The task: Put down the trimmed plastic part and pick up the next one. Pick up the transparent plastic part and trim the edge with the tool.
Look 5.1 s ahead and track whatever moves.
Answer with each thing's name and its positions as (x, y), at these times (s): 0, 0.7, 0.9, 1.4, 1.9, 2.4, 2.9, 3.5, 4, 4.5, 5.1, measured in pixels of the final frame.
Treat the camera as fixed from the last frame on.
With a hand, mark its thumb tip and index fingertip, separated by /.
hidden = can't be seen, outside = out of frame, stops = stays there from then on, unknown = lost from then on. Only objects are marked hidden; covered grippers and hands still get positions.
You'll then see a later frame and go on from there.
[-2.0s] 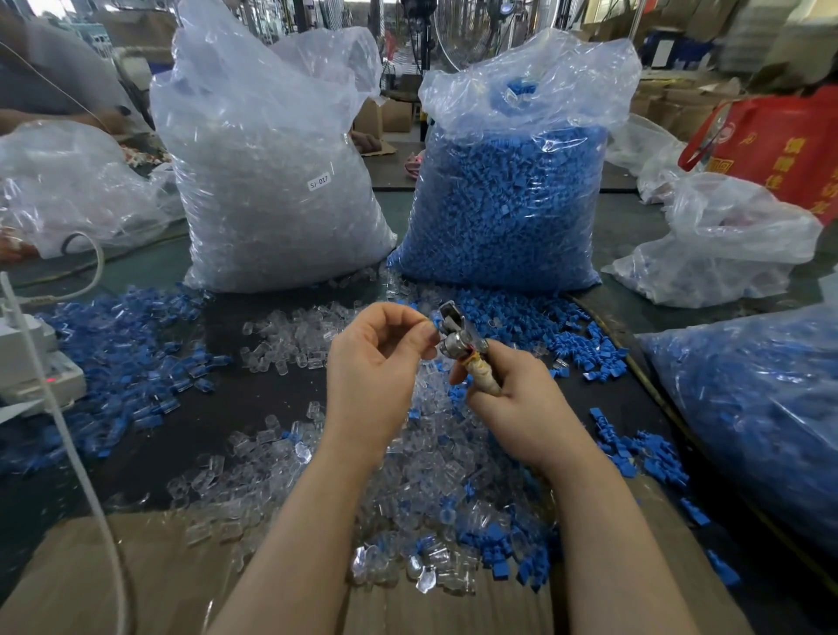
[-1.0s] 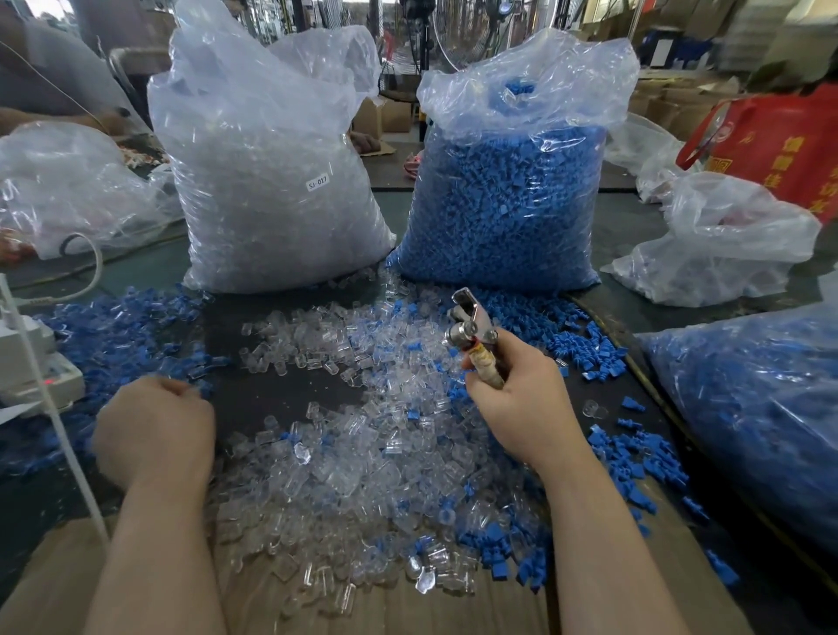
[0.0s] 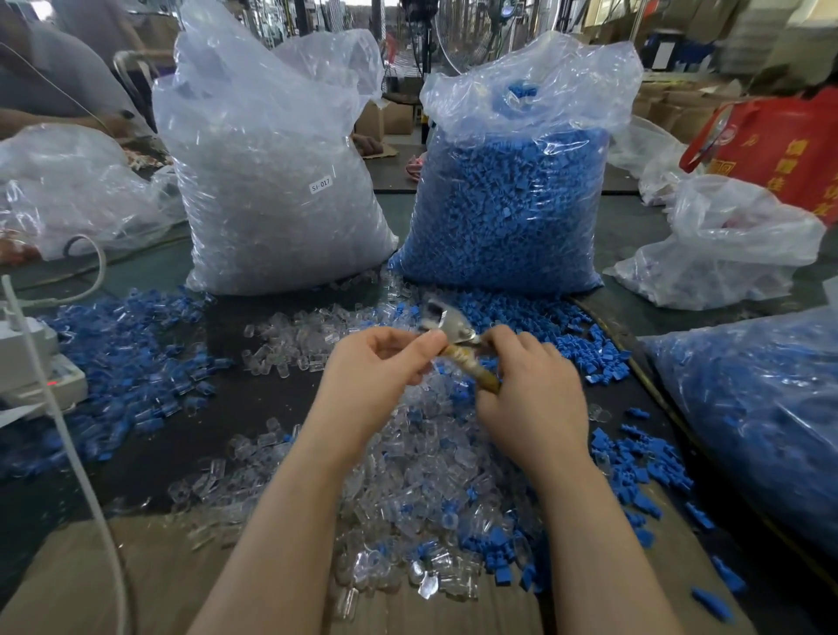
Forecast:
metal pliers with taped handle: (461, 347) (490, 362) (485, 357) (489, 351) (503, 315) (494, 311) (492, 309) (479, 314) (474, 314) (474, 326) (455, 352)
small transparent plastic part: hidden hidden hidden hidden (438, 347) (442, 350) (433, 334) (444, 343) (449, 346) (431, 335) (420, 326)
small blue plastic insert: hidden hidden hidden hidden hidden hidden hidden (450, 340) (453, 343) (431, 330) (424, 322)
left hand: (444, 335)/(432, 348) (466, 441)/(424, 360) (452, 428)/(428, 362) (452, 393)/(442, 384) (436, 345)/(433, 339) (456, 367)/(446, 338) (431, 330)/(430, 332) (440, 347)/(437, 346) (450, 352)/(452, 345) (426, 336)/(424, 334) (414, 329)/(414, 325)
right hand: (483, 379)/(483, 342) (506, 400)/(516, 395) (500, 395)/(508, 393) (507, 383)/(515, 389) (483, 346)/(487, 357) (468, 343)/(478, 362) (463, 339)/(471, 359) (456, 340)/(472, 362) (458, 347)/(465, 361) (458, 365)/(458, 365) (457, 402)/(454, 390)

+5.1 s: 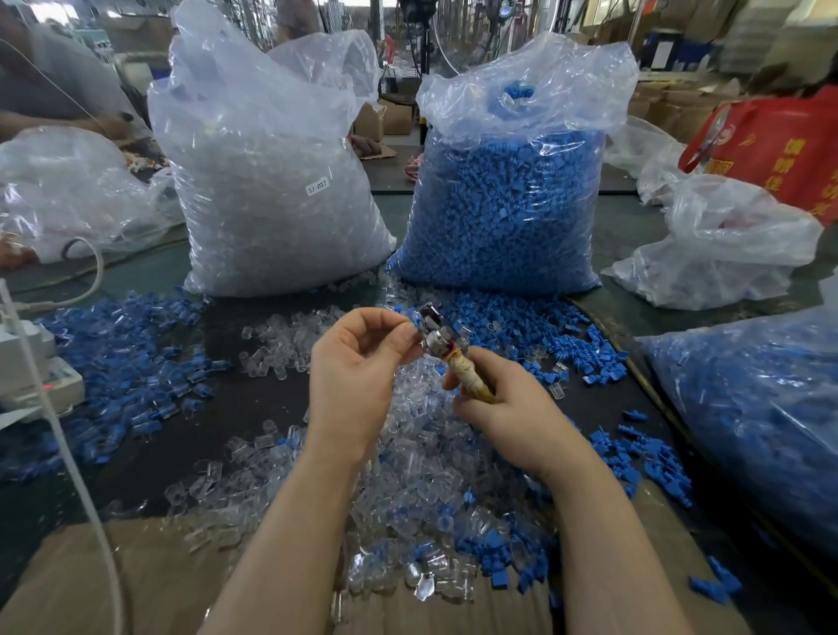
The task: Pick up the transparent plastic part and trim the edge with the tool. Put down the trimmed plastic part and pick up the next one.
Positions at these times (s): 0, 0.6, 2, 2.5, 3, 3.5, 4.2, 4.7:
metal pliers with taped handle: (452, 354) (451, 349) (495, 370) (501, 350) (499, 321) (496, 310) (511, 307) (496, 314)
small transparent plastic part: (416, 327) (393, 318) hidden hidden hidden hidden hidden hidden
small blue plastic insert: (420, 323) (395, 313) hidden hidden hidden hidden hidden hidden
left hand: (410, 330)/(410, 327) (387, 326)/(385, 319) (348, 382)/(359, 366) (355, 373)/(350, 374) (451, 349)/(427, 351) (457, 348)/(452, 343) (455, 353)/(445, 343) (460, 349)/(458, 342)
right hand: (454, 403)/(451, 391) (462, 401)/(457, 390) (510, 397)/(521, 396) (513, 379)/(526, 380) (486, 359)/(478, 355) (458, 349)/(459, 344) (467, 342)/(475, 347) (468, 340)/(478, 350)

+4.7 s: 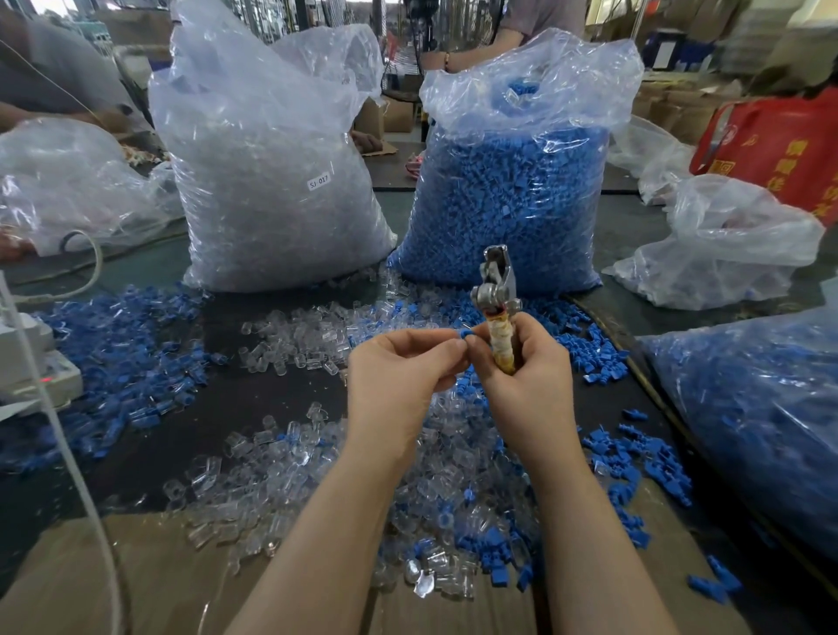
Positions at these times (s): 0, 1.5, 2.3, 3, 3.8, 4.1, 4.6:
metal pliers with taped handle: (498, 312) (465, 351) (491, 335) (496, 359) (493, 367) (491, 381) (485, 383)
small transparent plastic part: (461, 338) (427, 326) hidden hidden hidden hidden hidden
small blue plastic insert: (466, 334) (431, 321) hidden hidden hidden hidden hidden
left hand: (461, 346)/(459, 339) (420, 329)/(421, 325) (230, 362)/(225, 365) (244, 359)/(237, 348) (386, 389)/(381, 385) (379, 389)/(379, 379) (383, 372)/(379, 382)
right hand: (468, 337)/(478, 347) (470, 399)/(454, 390) (490, 372)/(493, 372) (509, 387)/(518, 395) (502, 396)/(517, 402) (495, 402)/(510, 401) (493, 404)/(505, 401)

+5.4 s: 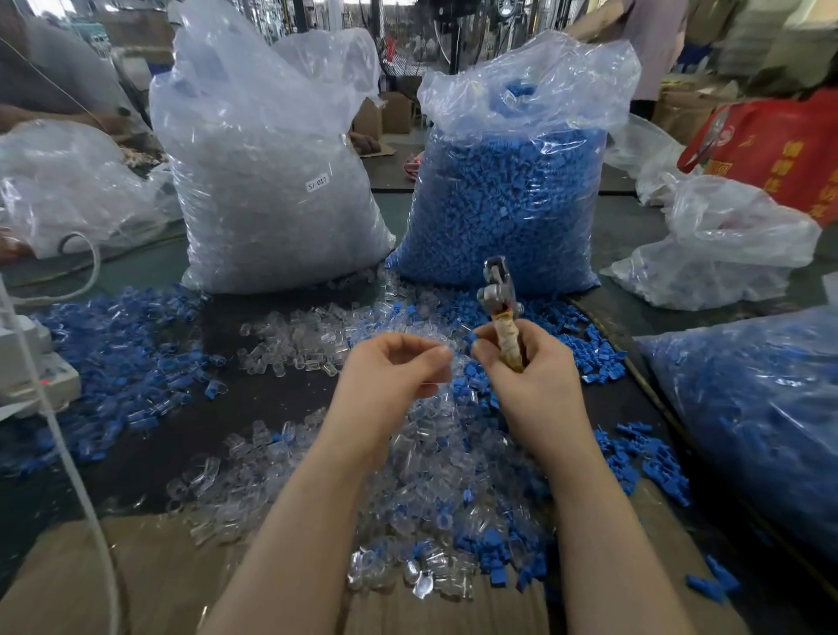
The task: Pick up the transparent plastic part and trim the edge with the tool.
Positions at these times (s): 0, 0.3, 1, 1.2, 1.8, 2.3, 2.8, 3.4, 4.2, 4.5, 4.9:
metal pliers with taped handle: (503, 314) (490, 317) (500, 319) (501, 318) (497, 320) (494, 317) (491, 314) (475, 323) (454, 352) stops
small transparent plastic part: (449, 351) (456, 352) (451, 343) (453, 340) (452, 338) (454, 334) (452, 334) (425, 331) (418, 327) stops
small blue plastic insert: hidden (465, 354) (460, 341) (461, 337) (460, 335) (459, 330) (456, 330) (427, 326) (422, 323) hidden hidden
left hand: (448, 351)/(443, 351) (456, 356)/(454, 359) (455, 351)/(448, 343) (457, 348)/(449, 342) (456, 347)/(447, 337) (457, 343)/(453, 330) (455, 342)/(451, 329) (425, 334)/(421, 328) (416, 332)/(414, 324) stops
right hand: (475, 341)/(477, 343) (468, 349)/(463, 343) (461, 348)/(470, 346) (465, 343)/(474, 346) (467, 342)/(477, 348) (464, 340)/(474, 347) (461, 341)/(468, 350) (452, 355)/(451, 349) (441, 387)/(444, 378) (461, 396)/(446, 385) (455, 402)/(447, 386)

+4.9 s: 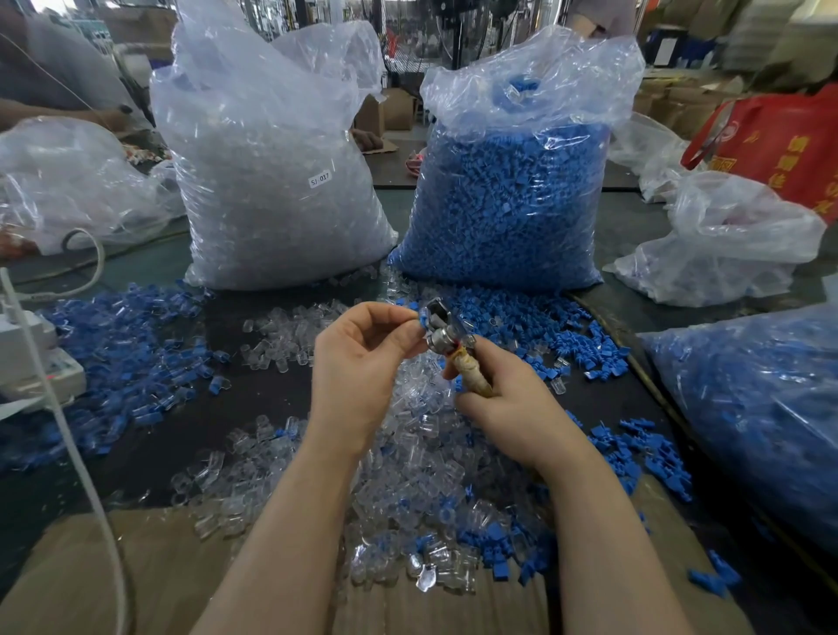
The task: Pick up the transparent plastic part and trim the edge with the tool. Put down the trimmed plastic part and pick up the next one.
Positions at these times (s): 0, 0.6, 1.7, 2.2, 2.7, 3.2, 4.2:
metal pliers with taped handle: (458, 350) (455, 351) (499, 338) (508, 354) (499, 360) (494, 358) (493, 311)
small transparent plastic part: hidden hidden hidden hidden hidden (377, 367) (416, 332)
left hand: (419, 328)/(417, 319) (415, 326)/(415, 319) (251, 379)/(245, 372) (323, 355)/(311, 344) (380, 390)/(370, 367) (381, 369)/(376, 355) (421, 336)/(408, 330)
right hand: (459, 397)/(450, 381) (463, 394)/(455, 385) (503, 373)/(506, 372) (520, 385)/(530, 385) (510, 384)/(526, 380) (503, 383)/(520, 382) (458, 341)/(464, 333)

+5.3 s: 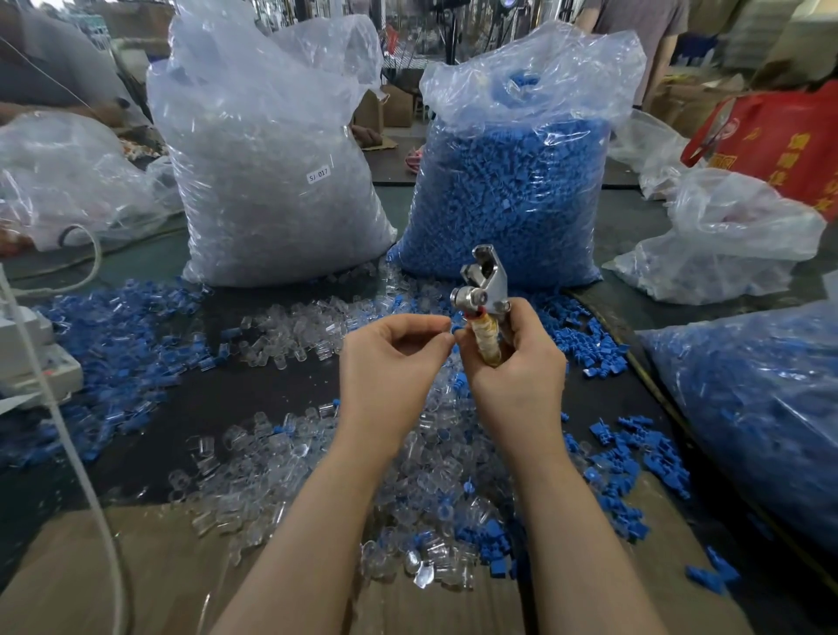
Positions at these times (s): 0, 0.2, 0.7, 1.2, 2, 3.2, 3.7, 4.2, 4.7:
metal pliers with taped handle: (482, 309) (478, 310) (465, 328) (453, 342) (476, 329) (506, 352) (495, 356) (489, 329) (476, 315)
small transparent plastic part: (450, 330) (449, 329) (407, 310) (418, 313) hidden hidden hidden hidden hidden
small blue plastic insert: (456, 327) (453, 325) (410, 305) (421, 311) hidden hidden hidden hidden hidden
small transparent plastic part: hidden hidden hidden hidden hidden hidden (378, 382) (405, 343) (451, 334)
left hand: (452, 335)/(451, 322) (453, 335)/(447, 322) (410, 315)/(405, 306) (417, 322)/(415, 311) (309, 327)/(308, 320) (324, 361)/(301, 343) (379, 388)/(379, 375) (406, 348)/(400, 338) (450, 339)/(456, 329)
right hand: (458, 330)/(471, 326) (459, 336)/(471, 337) (454, 356)/(458, 351) (442, 374)/(438, 364) (472, 363)/(475, 360) (512, 379)/(526, 379) (503, 381)/(519, 381) (484, 360)/(490, 345) (456, 349)/(452, 338)

